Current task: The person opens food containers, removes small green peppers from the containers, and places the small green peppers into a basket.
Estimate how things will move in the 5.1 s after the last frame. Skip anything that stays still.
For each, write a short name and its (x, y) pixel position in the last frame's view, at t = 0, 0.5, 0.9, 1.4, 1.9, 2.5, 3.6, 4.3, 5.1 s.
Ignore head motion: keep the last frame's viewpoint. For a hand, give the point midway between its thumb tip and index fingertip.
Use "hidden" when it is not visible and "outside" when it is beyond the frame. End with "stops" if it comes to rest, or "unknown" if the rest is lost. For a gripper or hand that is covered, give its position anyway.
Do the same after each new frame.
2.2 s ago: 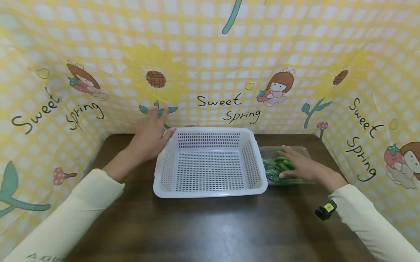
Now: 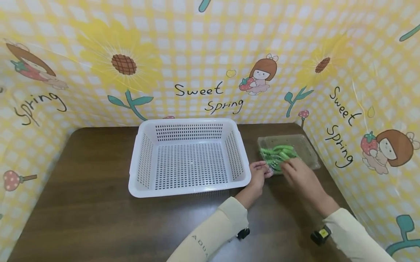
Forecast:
clear plastic clamshell container: (286, 154) (285, 154) (284, 154) (284, 153) (280, 150) (279, 148) (274, 147) stops
left hand: (260, 164) (260, 165) (258, 165) (257, 164) (253, 158) (248, 161) (257, 161) stops
right hand: (272, 166) (265, 174) (263, 174) (262, 170) (271, 164) (286, 158) (269, 169) (270, 172) (277, 162)

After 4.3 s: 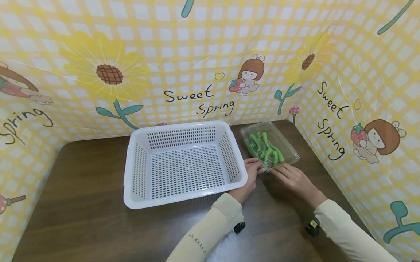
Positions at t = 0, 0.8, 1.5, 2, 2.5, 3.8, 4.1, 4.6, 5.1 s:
clear plastic clamshell container: (269, 146) (267, 146) (266, 148) (266, 148) (263, 149) (258, 151) stops
small green pepper: hidden hidden hidden hidden hidden (247, 132) (233, 123) (181, 129) (148, 142)
left hand: (252, 160) (250, 158) (244, 160) (244, 164) (248, 191) (136, 201) (134, 202) (135, 201) (131, 201)
right hand: (266, 171) (271, 160) (322, 148) (310, 162) (274, 142) (243, 135) (229, 125) (183, 131) (152, 144)

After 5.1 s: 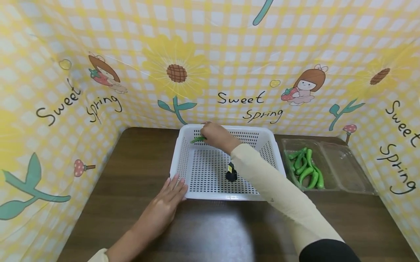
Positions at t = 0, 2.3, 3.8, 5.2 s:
small green pepper: (199, 139) (205, 148) stops
small green pepper: hidden hidden (271, 120) (199, 153)
right hand: (197, 140) (281, 152) (265, 121) (197, 151)

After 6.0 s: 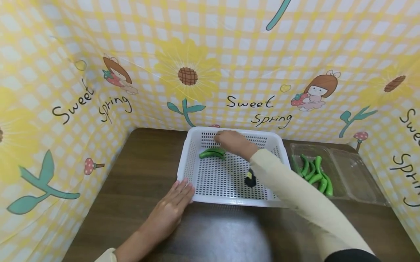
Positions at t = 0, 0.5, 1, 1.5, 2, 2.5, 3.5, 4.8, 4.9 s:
small green pepper: hidden hidden hidden (303, 157) (300, 157) (304, 136) (223, 137) (214, 157) (214, 157)
right hand: (213, 144) (282, 132) (306, 157) (296, 166) (298, 161) (301, 141) (220, 137) (208, 154) (212, 149)

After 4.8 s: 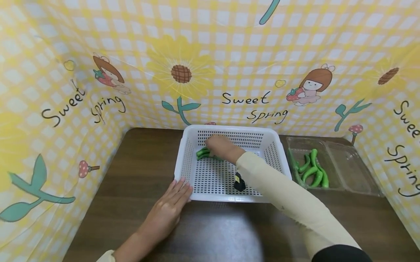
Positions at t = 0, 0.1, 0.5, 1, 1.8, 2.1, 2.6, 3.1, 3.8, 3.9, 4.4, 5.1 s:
small green pepper: (314, 157) (314, 157) (314, 157) (314, 157) (313, 159) (313, 160) (314, 149) (289, 130) (240, 129) (235, 132) (209, 150) (205, 160)
right hand: (204, 152) (208, 147) (257, 127) (306, 144) (303, 154) (303, 155) (307, 145) (284, 132) (236, 131) (230, 134) (209, 150) (203, 159)

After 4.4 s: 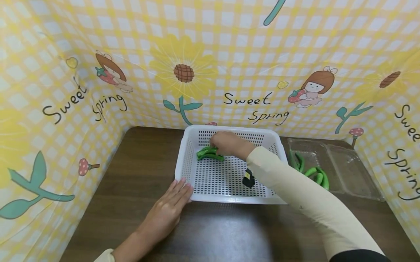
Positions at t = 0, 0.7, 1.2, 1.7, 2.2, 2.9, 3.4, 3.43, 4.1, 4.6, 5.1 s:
small green pepper: (211, 151) (206, 161) (211, 160) (211, 160) (211, 160) (211, 160) (211, 160) (211, 160) (211, 160) (211, 160) hidden
small green pepper: (310, 172) (310, 172) (310, 172) (310, 172) (310, 172) (307, 169) (304, 146) (302, 144) (243, 125) (209, 140) (206, 161)
right hand: (210, 150) (204, 160) (207, 153) (276, 132) (300, 166) (298, 169) (300, 147) (298, 145) (242, 128) (211, 141) (208, 163)

